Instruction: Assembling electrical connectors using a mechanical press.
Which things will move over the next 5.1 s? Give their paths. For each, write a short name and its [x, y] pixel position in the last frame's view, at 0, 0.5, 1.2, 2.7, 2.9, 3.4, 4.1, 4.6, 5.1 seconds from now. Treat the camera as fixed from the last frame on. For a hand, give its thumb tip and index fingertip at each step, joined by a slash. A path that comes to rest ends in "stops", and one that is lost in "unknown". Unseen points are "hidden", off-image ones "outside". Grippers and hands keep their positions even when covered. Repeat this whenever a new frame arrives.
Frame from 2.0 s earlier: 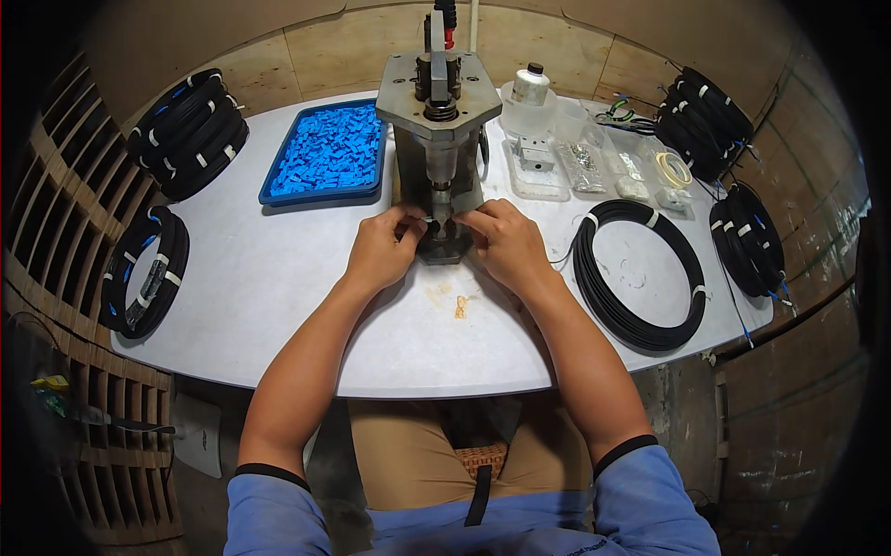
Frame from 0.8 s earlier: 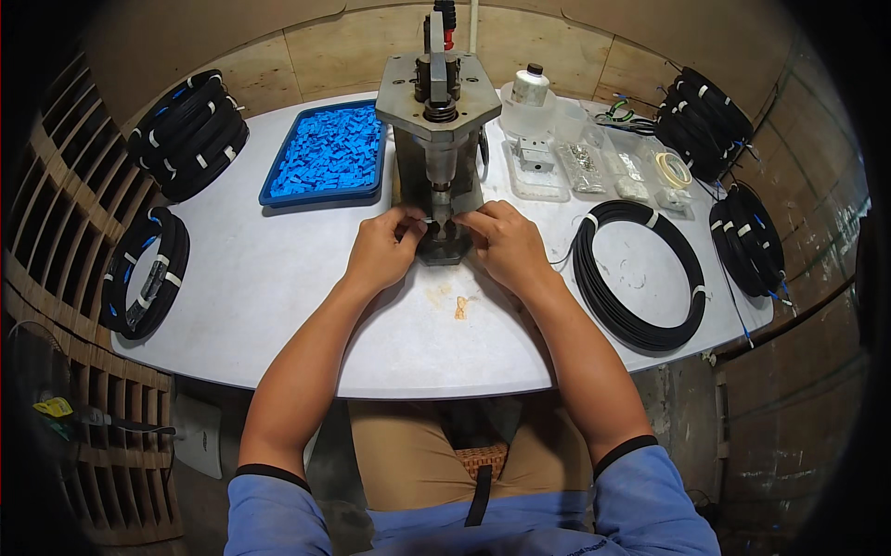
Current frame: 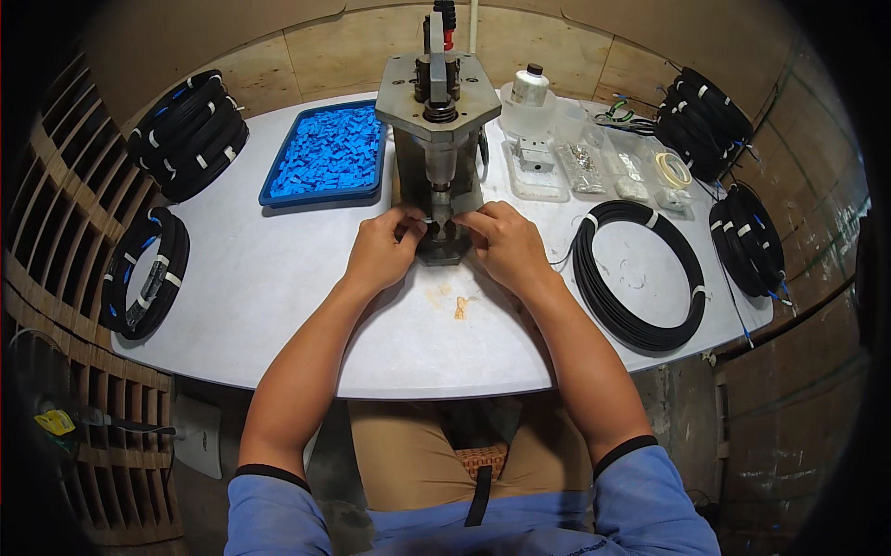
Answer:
right hand: [475, 234]/[457, 221] [475, 234]/[458, 221] [475, 233]/[458, 221] [474, 231]/[458, 220] [475, 230]/[459, 218] [475, 231]/[459, 216] [461, 221]/[458, 216] stops

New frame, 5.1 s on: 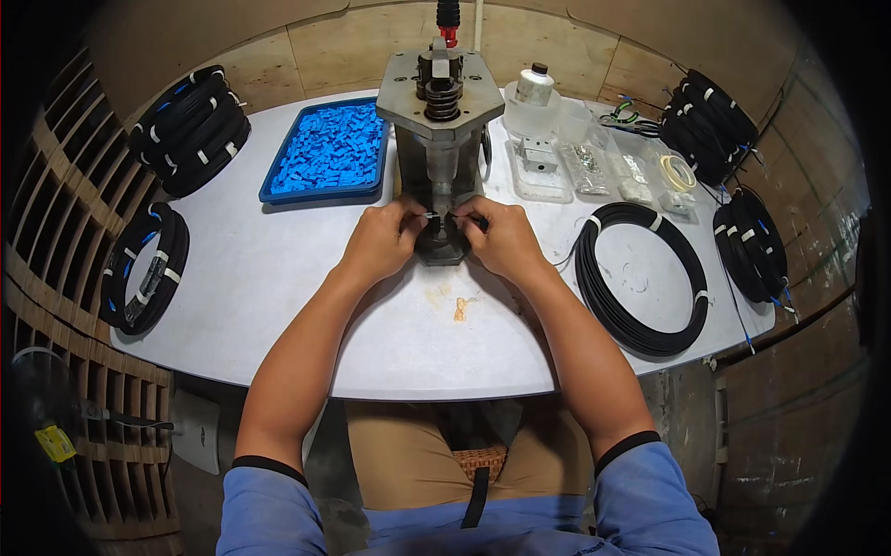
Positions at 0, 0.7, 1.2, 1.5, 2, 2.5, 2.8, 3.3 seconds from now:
right hand: [463, 220]/[460, 216] [478, 232]/[460, 216] stops

